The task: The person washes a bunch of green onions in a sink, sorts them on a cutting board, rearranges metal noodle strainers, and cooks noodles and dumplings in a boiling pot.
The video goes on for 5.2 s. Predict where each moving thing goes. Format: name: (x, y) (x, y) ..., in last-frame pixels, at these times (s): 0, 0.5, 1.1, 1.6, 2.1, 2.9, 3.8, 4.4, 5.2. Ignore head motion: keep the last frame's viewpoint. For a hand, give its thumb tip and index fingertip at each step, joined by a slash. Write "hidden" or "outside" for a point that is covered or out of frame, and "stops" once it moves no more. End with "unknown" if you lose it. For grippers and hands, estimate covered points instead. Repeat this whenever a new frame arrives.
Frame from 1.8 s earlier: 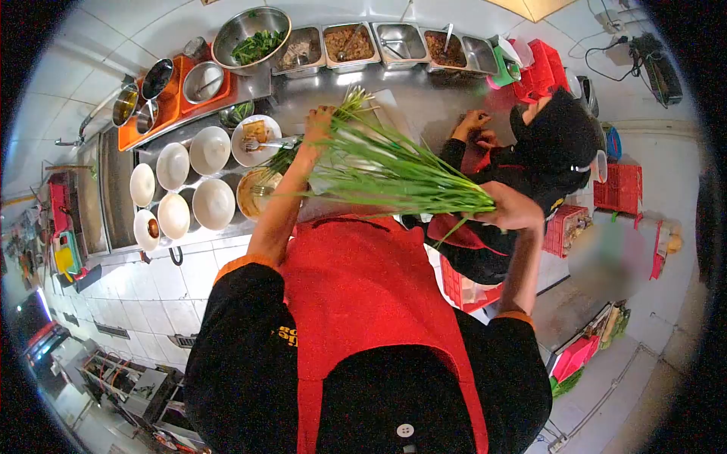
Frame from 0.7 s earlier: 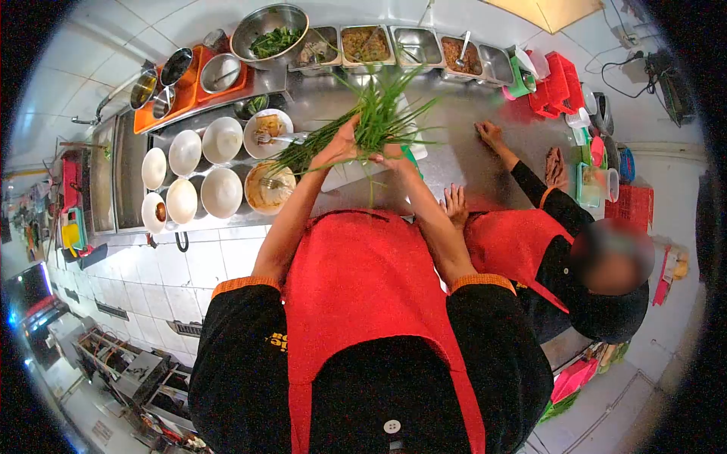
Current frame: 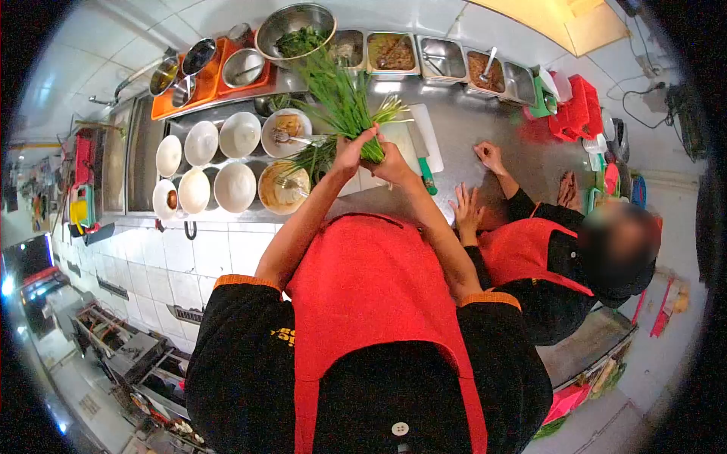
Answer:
bunch of green onions: (346, 108) (308, 179) (339, 167) (346, 170) stops
green-handled knife: (421, 159) (421, 159) (421, 159) (421, 159) (421, 159) (421, 159) (421, 159) (421, 149) (439, 148)
left hand: (373, 129)/(375, 123) (242, 153)/(249, 166) (385, 163)/(384, 144) (389, 166)/(390, 149) (376, 126)/(378, 114) (391, 149)/(389, 148) (388, 149)/(387, 146) (405, 151)/(401, 140) (403, 170)/(403, 148)
right hand: (360, 161)/(363, 145) (360, 195)/(366, 183) (390, 164)/(386, 142) (423, 138)/(415, 130) (443, 134)/(434, 128) (410, 147)/(410, 143) (421, 132)/(419, 127) (425, 157)/(428, 155) (415, 139)/(420, 142)

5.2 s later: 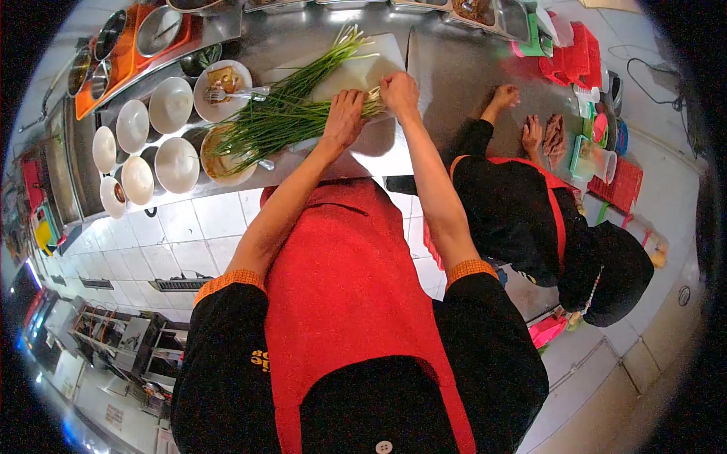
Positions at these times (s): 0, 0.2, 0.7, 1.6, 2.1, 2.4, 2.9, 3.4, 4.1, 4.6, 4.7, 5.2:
bunch of green onions: (298, 119) (298, 117) (291, 121) (285, 122) (287, 122) (289, 115) (296, 105) (373, 88) (319, 59) (299, 108) stops
single green onion stalk: hidden (379, 83) (445, 53) hidden hidden hidden hidden hidden hidden hidden hidden hidden
left hand: (367, 115)/(367, 90) (369, 113)/(364, 87) (379, 96)/(360, 50) (327, 137)/(328, 120) (355, 172)/(355, 159) (351, 135)/(354, 130) (333, 107)/(345, 101) (379, 115)/(367, 89) (336, 96)/(323, 80) (216, 98)/(217, 102) (233, 96)/(228, 101) (365, 109)/(362, 78)
right hand: (380, 77)/(387, 79) (402, 65)/(407, 67) (509, 47)/(517, 45) (366, 118)/(352, 87) (353, 108)/(346, 96) (352, 106)/(349, 98) (358, 145)/(356, 129) (373, 98)/(356, 92) (337, 105)/(331, 102) (359, 113)/(361, 91) (362, 108)/(358, 85) (392, 90)/(395, 69)

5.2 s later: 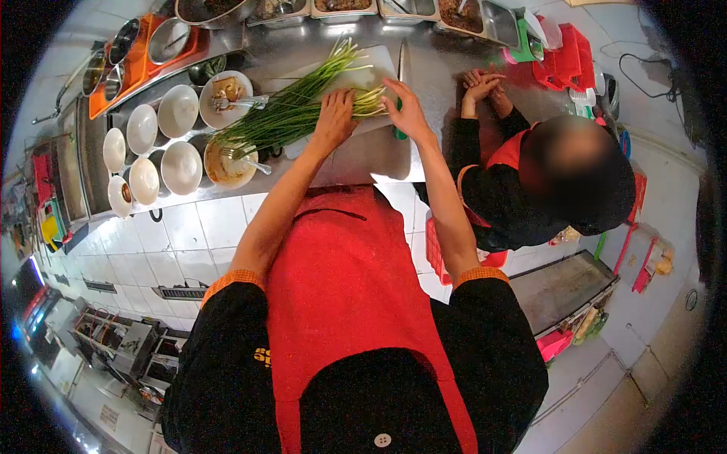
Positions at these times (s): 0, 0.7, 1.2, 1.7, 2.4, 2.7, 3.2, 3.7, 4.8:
bunch of green onions: (302, 117) (303, 121) (289, 127) stops
metal tongs: hidden hidden hidden hidden hidden hidden hidden (48, 199) (52, 185)
left hand: (358, 117)/(354, 87) (367, 105)/(366, 80) (315, 159)/(307, 137) (189, 293)/(186, 287) (156, 295)/(161, 296) (186, 309)/(191, 310) (121, 304)/(123, 303) (85, 274)/(86, 272) (84, 266)/(86, 265)
right hand: (382, 98)/(384, 77) (385, 106)/(387, 87) (381, 77)/(382, 62) (152, 270)/(148, 268) (111, 271)/(112, 267) (62, 247)/(62, 243) (34, 218)/(35, 213) (46, 200)/(48, 193) (51, 186)/(53, 180)

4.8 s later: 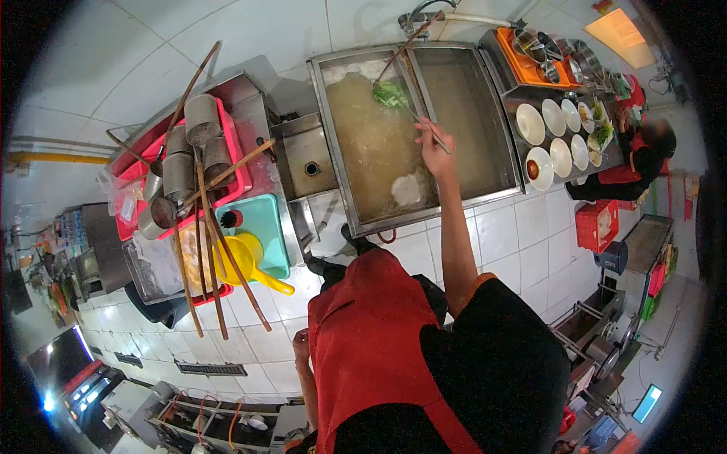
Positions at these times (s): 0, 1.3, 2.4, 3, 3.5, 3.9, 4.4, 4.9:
metal tongs: (423, 125) (409, 121) (436, 118) (229, 258) (140, 224) (130, 189) (121, 140) (129, 194)
metal noodle strainer with wooden handle: (157, 218) (157, 218) (157, 218) (157, 218) (150, 220) (161, 211) (177, 198) (173, 201)
metal noodle strainer with wooden handle: (178, 177) (178, 177) (178, 177) (175, 180) (161, 174) (167, 164) (175, 153) (166, 160)
metal noodle strainer with wooden handle: (179, 142) (179, 142) (179, 142) (177, 145) (187, 130) (194, 120) (203, 108) (207, 103)
metal noodle strainer with wooden handle: (202, 118) (202, 118) (202, 118) (202, 118) (202, 118) (214, 124) (229, 131) (226, 136)
left hand: (308, 328)/(308, 326) (305, 324)/(305, 323) (274, 298)/(244, 306) (224, 292)/(196, 310) (117, 258)/(118, 266) unknown
right hand: (423, 125)/(420, 118) (411, 121)/(410, 117) (444, 110)/(431, 112) (226, 260)/(195, 241) (128, 226)/(137, 225) unknown

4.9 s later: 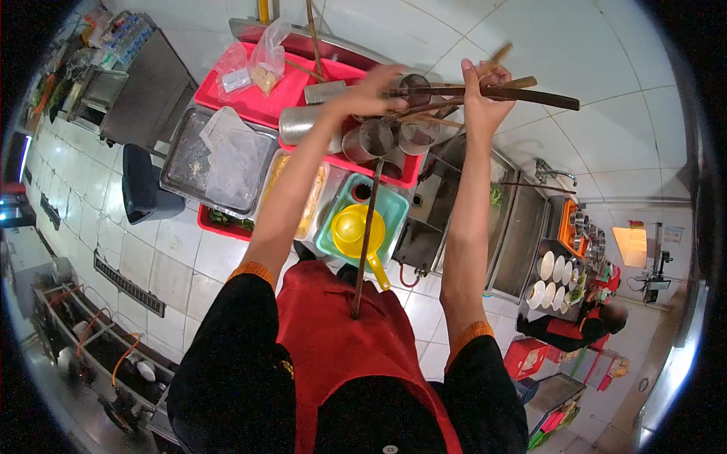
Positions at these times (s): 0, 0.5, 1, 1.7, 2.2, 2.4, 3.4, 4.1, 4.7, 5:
metal tongs: (457, 134) (464, 131) (471, 128) (475, 122) (480, 114) (474, 95) (452, 93) hidden hidden (461, 137)
metal noodle strainer with wooden handle: (373, 100) (369, 100) (372, 102) (382, 100) (374, 106) (371, 103) (358, 107) stops
metal noodle strainer with wooden handle: (392, 165) (392, 165) (392, 165) (392, 165) (392, 165) (392, 165) (392, 165) (390, 156) (388, 156) (383, 150)
metal noodle strainer with wooden handle: (326, 93) (326, 93) (326, 93) (326, 87) (327, 89) (323, 64) (329, 75) stops
metal noodle strainer with wooden handle: (300, 125) (300, 125) (300, 125) (300, 125) (300, 125) (300, 125) (310, 127) (322, 124) (317, 120) (317, 120)
left hand: (396, 87)/(394, 59) (328, 43)/(312, 38) (338, 20)/(336, 10) (353, 112)/(362, 93) (329, 100)/(335, 86) (327, 79)/(322, 65) (357, 114)/(354, 96) (378, 81)/(363, 75) (396, 78)/(389, 61) (394, 102)/(392, 85)
right hand: (472, 60)/(485, 60) (464, 62)/(464, 80) (489, 43)/(488, 71) (491, 47)/(490, 72) (489, 20)/(491, 48) (476, 5)/(478, 17) (458, 17)/(461, 22) (383, 241)/(374, 212) (443, 107)/(441, 115) (473, 116)/(468, 127)

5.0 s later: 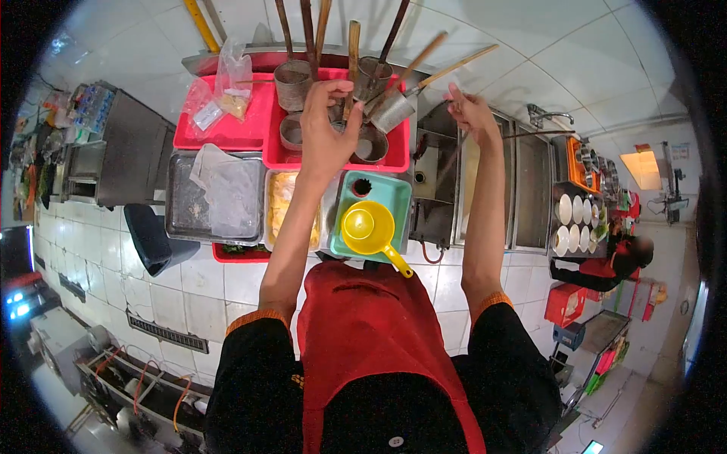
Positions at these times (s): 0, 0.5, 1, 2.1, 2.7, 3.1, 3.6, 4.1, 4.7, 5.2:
metal tongs: (441, 108) (437, 130) hidden (425, 117) (430, 120) (435, 122) (442, 126) (448, 125) (456, 123) (362, 169)
metal noodle strainer with wooden handle: (392, 110) (397, 110) (401, 121) (389, 82) (373, 84) (374, 88) (373, 92) (371, 88) (349, 91) hidden
metal noodle strainer with wooden handle: (293, 84) (293, 84) (293, 84) (283, 73) (282, 66) (296, 76) (293, 82) (277, 77) (263, 76) (253, 99)
left hand: (357, 98)/(349, 82) (261, 92)/(251, 92) (246, 79)/(249, 78) (289, 14)/(292, 19) outside (309, 71)/(320, 55) (310, 85)/(327, 66) (293, 98)/(280, 83) (292, 95)/(282, 74) (247, 223)/(241, 214)
right hand: (447, 83)/(445, 96) (434, 65)/(429, 68) (422, 86)/(425, 90) (426, 63)/(425, 68) (395, 52)/(401, 58) (407, 51)/(413, 56) (438, 63)/(442, 63) (406, 23)/(420, 25) (492, 60)/(496, 53) (433, 151)/(432, 172)

